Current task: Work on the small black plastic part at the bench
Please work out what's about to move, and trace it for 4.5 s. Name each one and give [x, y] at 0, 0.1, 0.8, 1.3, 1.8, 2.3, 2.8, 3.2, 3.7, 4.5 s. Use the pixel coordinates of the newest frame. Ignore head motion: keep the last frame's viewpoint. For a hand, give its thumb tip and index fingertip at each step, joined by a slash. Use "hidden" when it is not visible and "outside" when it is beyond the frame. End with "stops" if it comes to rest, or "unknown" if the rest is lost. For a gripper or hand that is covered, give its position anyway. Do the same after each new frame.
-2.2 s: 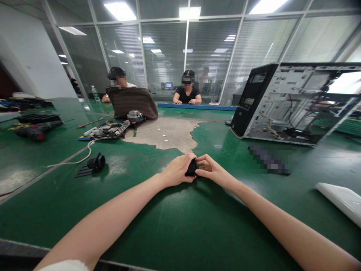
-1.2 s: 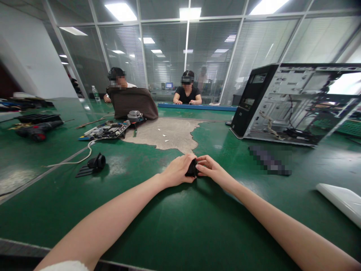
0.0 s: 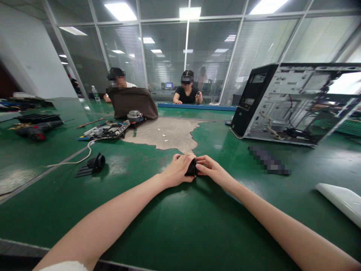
black plastic ring nut: [196, 167] [195, 167] [195, 167] [196, 167] [195, 167] [196, 163] [197, 162] stops

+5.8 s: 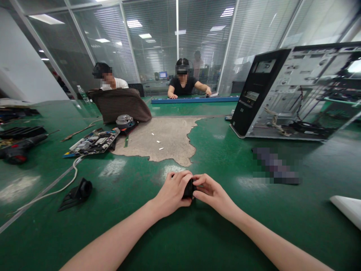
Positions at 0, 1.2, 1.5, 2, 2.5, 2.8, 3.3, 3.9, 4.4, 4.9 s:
black plastic pronged housing: [187, 190] [185, 186] [180, 181] [114, 265] outside [158, 197] [191, 180] stops
black plastic ring nut: [192, 188] [202, 186] [203, 191] [189, 193] [173, 195] [163, 196] [196, 178] [196, 175] stops
left hand: [189, 196]/[194, 177] [189, 195]/[191, 174] [189, 192]/[184, 172] outside/[132, 241] outside/[87, 249] [166, 215]/[167, 187] [196, 190]/[199, 169] [195, 185]/[199, 167] stops
right hand: [195, 194]/[196, 187] [201, 185]/[198, 174] [201, 201]/[198, 186] outside/[123, 226] outside/[77, 261] [162, 197]/[162, 192] [197, 179]/[195, 173] stops

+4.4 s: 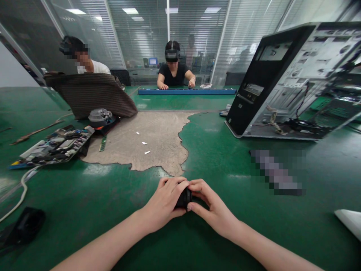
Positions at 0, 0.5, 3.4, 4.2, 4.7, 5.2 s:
black plastic pronged housing: [182, 199] [183, 199] [172, 214] [178, 204] [176, 206] [173, 209]
black plastic ring nut: [188, 198] [189, 197] hidden [184, 206] [181, 208] [180, 210]
left hand: [184, 207]/[192, 185] [185, 207]/[191, 184] outside [186, 215]/[189, 189] [187, 216]/[187, 188] [179, 215]/[183, 192]
right hand: [190, 206]/[189, 193] [191, 201]/[187, 191] [183, 221]/[189, 210] [183, 206]/[184, 199] [183, 208]/[184, 202] [179, 217]/[179, 206]

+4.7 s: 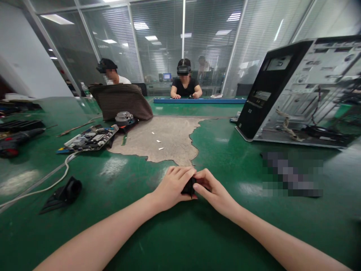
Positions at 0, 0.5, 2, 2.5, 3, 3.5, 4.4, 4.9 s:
left hand: [197, 198]/[198, 172] [190, 196]/[195, 175] stops
right hand: [195, 186]/[196, 182] [191, 194]/[191, 185] [189, 186]/[190, 182] [190, 188]/[191, 184] [190, 193]/[190, 184] [190, 191]/[189, 184] [190, 187]/[190, 182] [190, 188]/[190, 183]

